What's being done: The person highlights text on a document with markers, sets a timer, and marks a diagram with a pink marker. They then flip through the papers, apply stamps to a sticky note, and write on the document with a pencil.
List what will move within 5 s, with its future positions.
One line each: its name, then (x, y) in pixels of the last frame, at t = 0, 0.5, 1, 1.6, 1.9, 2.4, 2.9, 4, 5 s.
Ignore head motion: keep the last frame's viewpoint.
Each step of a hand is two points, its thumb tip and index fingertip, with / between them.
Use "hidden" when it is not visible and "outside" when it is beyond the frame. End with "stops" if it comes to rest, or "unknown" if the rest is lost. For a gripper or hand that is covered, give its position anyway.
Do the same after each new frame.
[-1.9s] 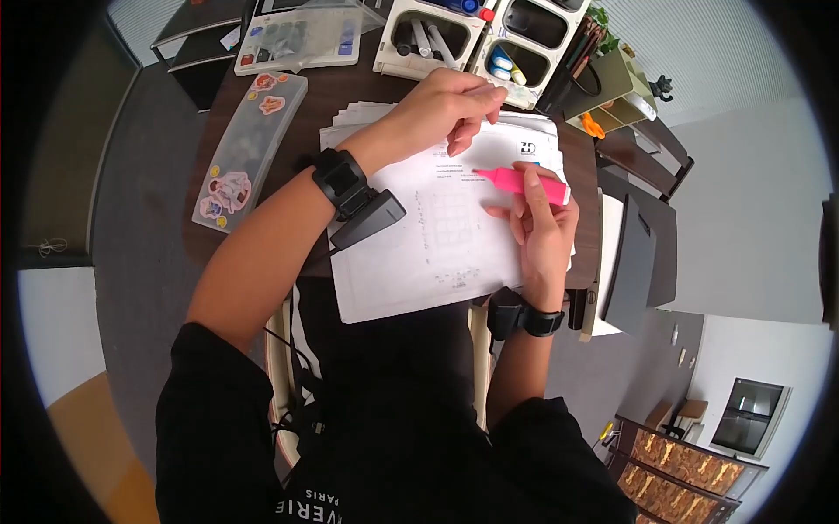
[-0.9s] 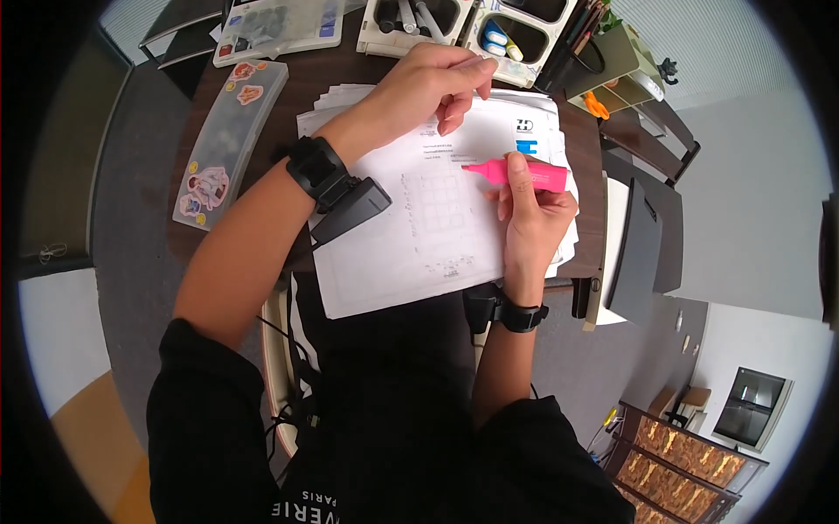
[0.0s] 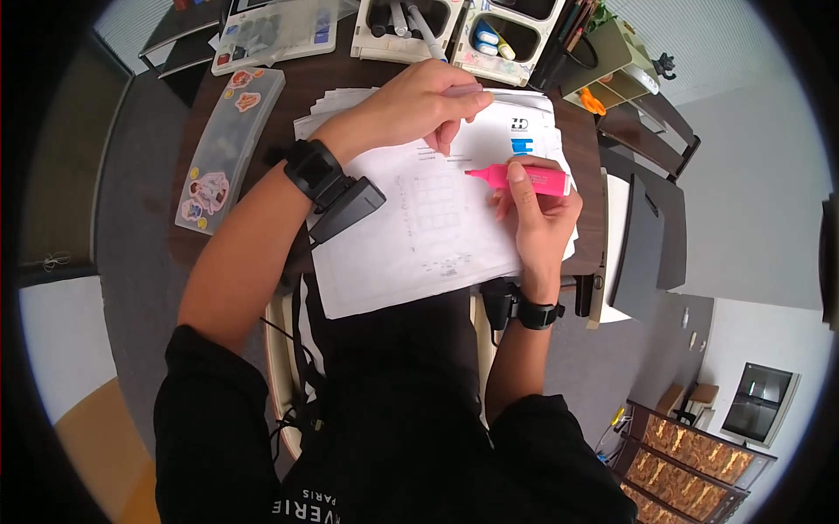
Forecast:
pink highlighter marker: (522, 178) (518, 182) (514, 185) (513, 185) (511, 186) (509, 186) (512, 185) (509, 136) (504, 135)
right hand: (512, 167)/(508, 165) (503, 173)/(501, 166) (498, 175)/(498, 166) (495, 177)/(495, 169) (492, 178)/(493, 170) (492, 177)/(492, 173) (496, 175)/(495, 171) (504, 129)/(491, 126) (495, 137)/(488, 141)

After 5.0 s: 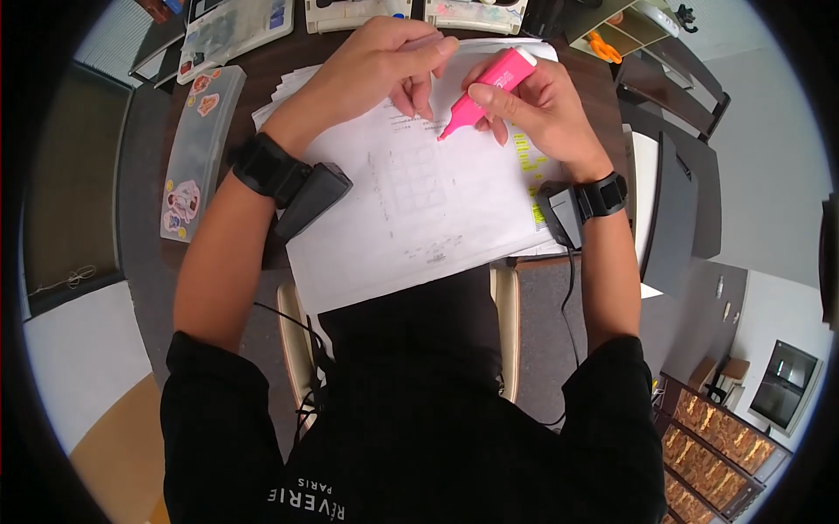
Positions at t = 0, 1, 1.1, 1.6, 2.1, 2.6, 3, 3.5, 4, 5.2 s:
pink highlighter marker: (488, 90) (481, 91) (479, 91) (479, 91) (481, 94) (480, 93) (481, 97) (484, 101) (482, 112) (479, 160)
right hand: (475, 93)/(470, 100) (466, 98)/(465, 103) (465, 99)/(464, 104) (464, 98)/(462, 105) (465, 100)/(465, 107) (465, 102)/(465, 109) (464, 105)/(463, 110) (463, 112)/(465, 114) (463, 123)/(466, 125) (466, 185)/(464, 171)

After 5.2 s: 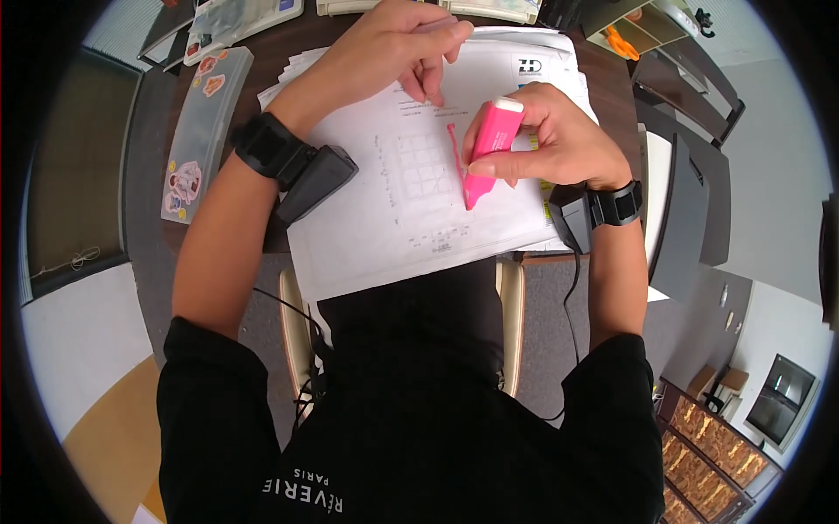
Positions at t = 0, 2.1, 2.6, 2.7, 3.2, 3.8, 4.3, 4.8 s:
pink highlighter marker: (490, 148) (489, 149) (490, 139) (491, 135) (492, 128) (493, 119) (494, 112) (495, 103)
right hand: (476, 173)/(475, 159) (477, 178)/(476, 164) (476, 164)/(469, 147) (475, 161)/(465, 143) (473, 149)/(465, 137) (473, 137)/(475, 134) (472, 129)/(472, 124) (475, 115)/(475, 114)

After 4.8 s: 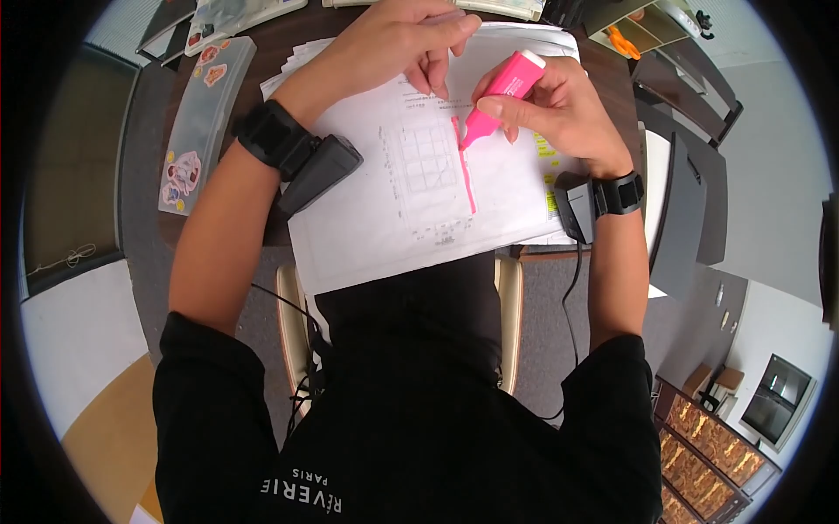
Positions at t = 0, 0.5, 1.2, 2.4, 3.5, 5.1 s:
pink highlighter marker: (502, 97) (503, 85) (502, 76) (508, 72) (507, 74) (508, 85)
right hand: (482, 108)/(482, 108) (484, 96)/(481, 99) (484, 84)/(481, 92) (493, 78)/(490, 86) (493, 84)/(483, 86) (491, 99)/(483, 97)

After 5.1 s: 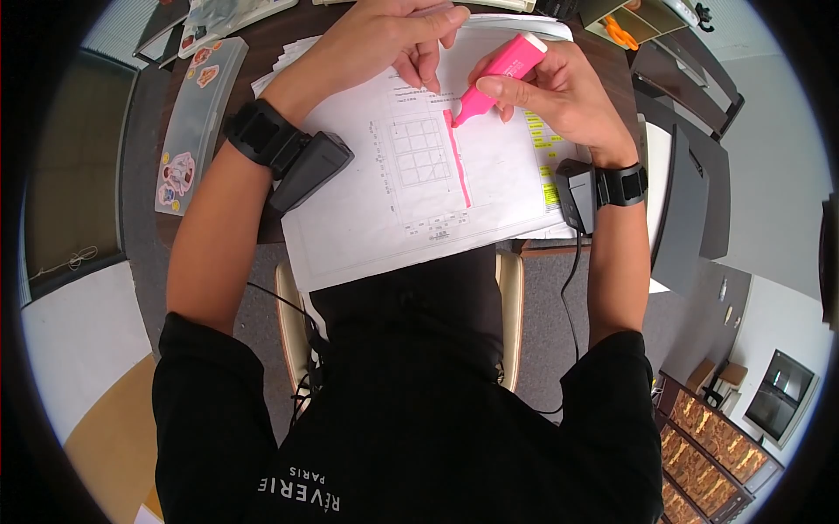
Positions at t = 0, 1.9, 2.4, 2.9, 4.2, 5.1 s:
pink highlighter marker: (499, 76) (498, 96) (497, 105) (497, 117) (495, 144) (497, 122)
right hand: (482, 91)/(475, 88) (478, 112)/(476, 113) (479, 122)/(483, 125) (483, 141)/(473, 127) (488, 182)/(483, 161) (482, 151)/(475, 136)

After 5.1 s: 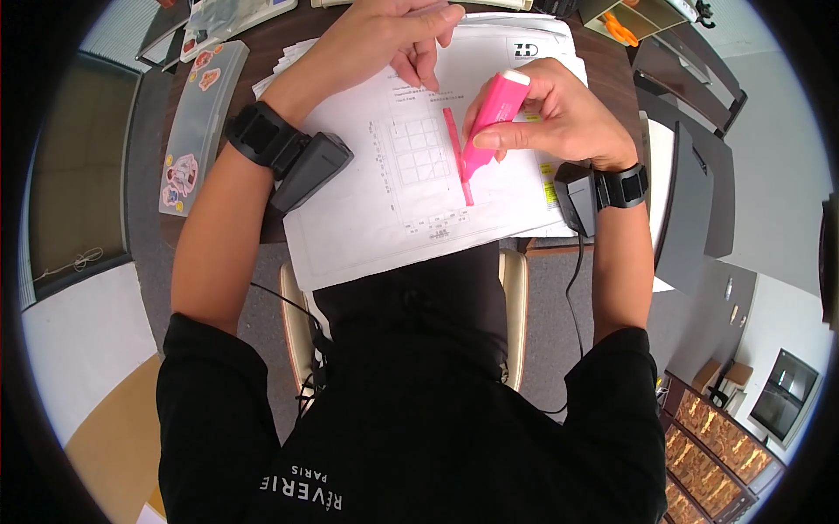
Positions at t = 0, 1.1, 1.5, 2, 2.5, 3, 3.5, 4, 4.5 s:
pink highlighter marker: (493, 121) (506, 49) (588, 82) (534, 143) (578, 131) (523, 103) (518, 115) (507, 119) (500, 121)
translucent highlighter cap: (430, 9) (421, 1) (427, 8) (426, 4) (423, 40) (423, 64) stops
white paper sheet with grid diagram: (413, 151) (413, 151) (413, 151) (413, 151) (432, 157) stops
left hand: (454, 9)/(440, 45) outside/(436, 39) (457, 6)/(438, 43) (457, 7)/(471, 28) (446, 66)/(445, 48) (432, 102)/(423, 76) (434, 107)/(420, 77) (430, 109)/(421, 77) (427, 110)/(421, 78)
right hand: (479, 150)/(472, 135) (491, 47)/(475, 51) (583, 68)/(560, 58) (529, 125)/(524, 120) (580, 114)/(566, 112) (508, 96)/(511, 90) (497, 109)/(502, 99) (484, 116)/(493, 101) (475, 119)/(484, 106)

